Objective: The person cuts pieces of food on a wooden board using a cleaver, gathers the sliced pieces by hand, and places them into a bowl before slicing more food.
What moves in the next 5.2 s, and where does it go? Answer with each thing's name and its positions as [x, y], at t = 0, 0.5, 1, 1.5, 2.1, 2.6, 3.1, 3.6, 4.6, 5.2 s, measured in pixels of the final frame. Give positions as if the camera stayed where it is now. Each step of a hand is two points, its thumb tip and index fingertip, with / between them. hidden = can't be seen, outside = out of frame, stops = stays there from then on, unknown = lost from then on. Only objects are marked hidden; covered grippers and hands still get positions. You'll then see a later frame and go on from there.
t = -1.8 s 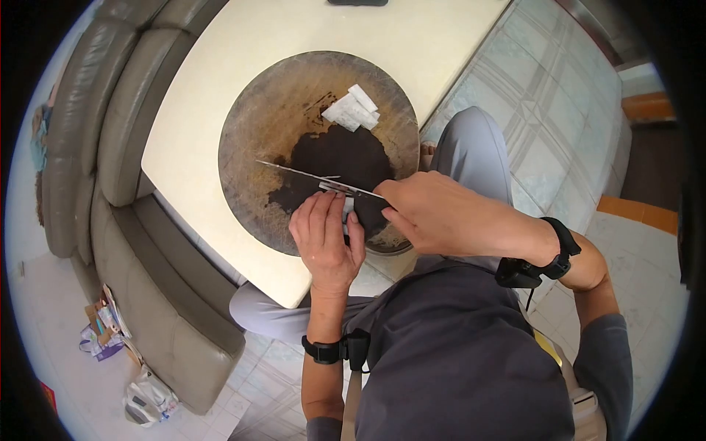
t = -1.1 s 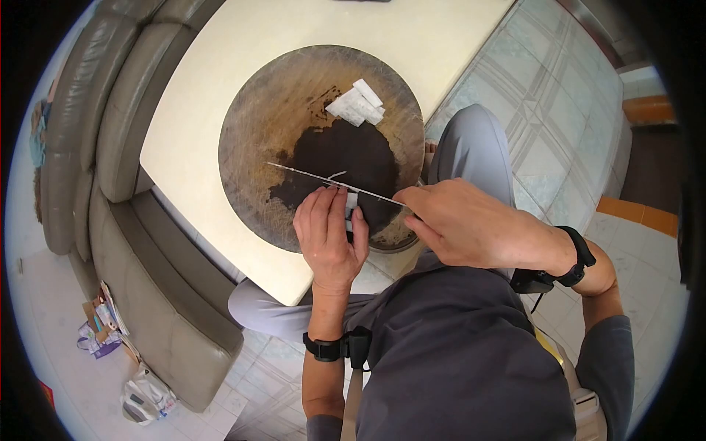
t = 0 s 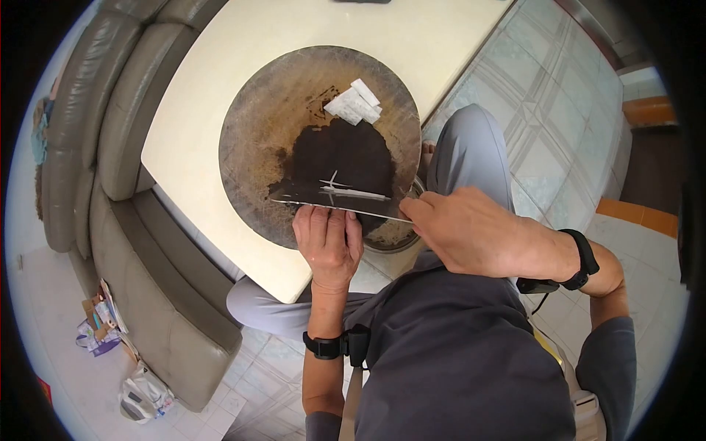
steel cleaver: [336, 203] [316, 189] [315, 201] [336, 207] [327, 208] [321, 190] [310, 203] [328, 210] [316, 190] [308, 204]
right hand: [420, 231]/[414, 214] [398, 219]/[394, 207] [405, 233]/[393, 219] [433, 241]/[426, 227] [424, 241]/[413, 225] [411, 225]/[402, 209] [401, 240]/[389, 225] [423, 244]/[412, 227] [405, 223]/[397, 210] [391, 237]/[384, 223]

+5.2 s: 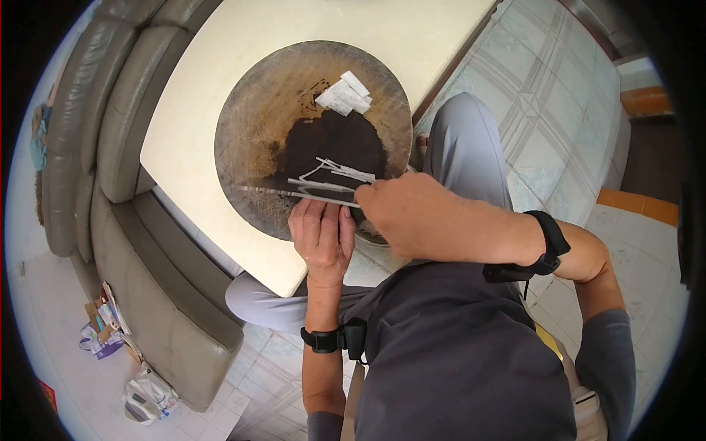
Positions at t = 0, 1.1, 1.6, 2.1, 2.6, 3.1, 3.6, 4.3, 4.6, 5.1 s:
steel cleaver: [300, 193] [331, 172] [334, 175] [332, 181] [338, 193] [315, 190] [316, 174] [326, 207] [317, 206] [315, 207]
left hand: [344, 209]/[337, 201] [344, 202]/[318, 178] [343, 201]/[323, 185] [337, 203]/[327, 191] [336, 201]/[329, 195] [335, 203]/[329, 195] [333, 203]/[327, 194] [339, 214]/[329, 205] stops
right hand: [384, 225]/[376, 210] [413, 218]/[413, 206] [411, 220]/[417, 212] [414, 221]/[420, 213] [420, 236]/[424, 227] [388, 233]/[393, 220] [387, 218]/[388, 201] [406, 235]/[397, 216] [403, 242]/[396, 225] [394, 235]/[394, 222]

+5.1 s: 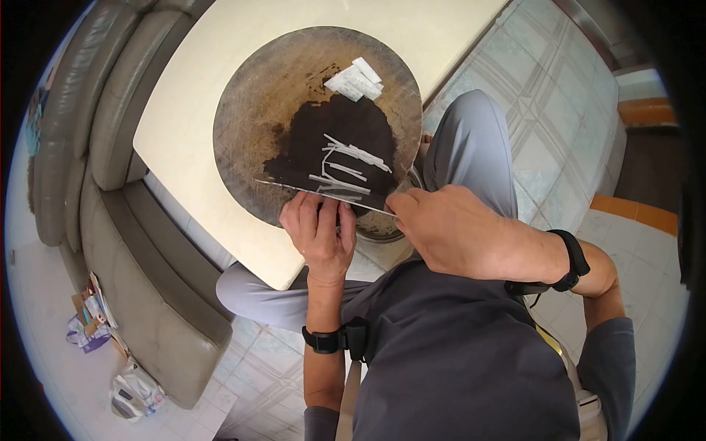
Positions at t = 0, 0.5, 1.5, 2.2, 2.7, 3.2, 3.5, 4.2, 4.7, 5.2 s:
steel cleaver: [322, 192] [316, 173] [314, 198] [315, 196] [324, 190] [313, 184] [322, 188] [315, 196] [303, 202] [327, 206]
right hand: [405, 223]/[404, 210] [396, 212]/[397, 200] [408, 236]/[400, 219] [403, 229]/[401, 216] [417, 225]/[414, 218] [389, 220]/[395, 212] [410, 227]/[407, 219] [398, 227]/[398, 214] [400, 242]/[391, 229] [417, 238]/[415, 228]

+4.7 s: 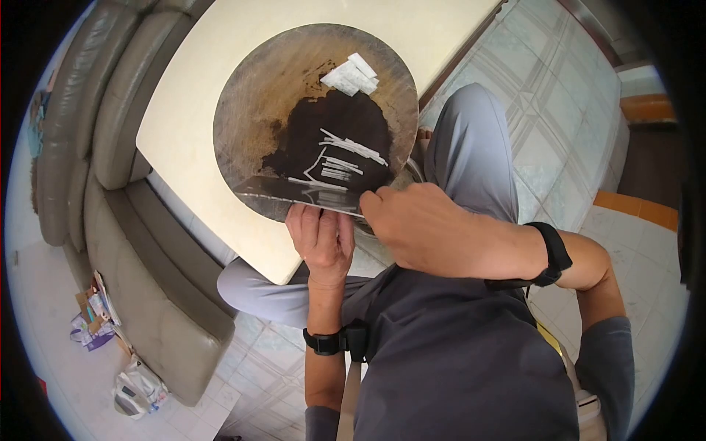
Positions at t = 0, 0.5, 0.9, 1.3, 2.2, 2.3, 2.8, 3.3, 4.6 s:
steel cleaver: [299, 195] [323, 199] [304, 189] [316, 201] [307, 202] [295, 198] [319, 200] [310, 186] [296, 201]
right hand: [396, 235]/[387, 221] [413, 230]/[411, 220] [393, 223]/[389, 211] [408, 231]/[404, 219] [403, 237]/[391, 221] [390, 234]/[380, 221] [409, 236]/[403, 223] [388, 219]/[394, 211] [393, 232]/[384, 223]

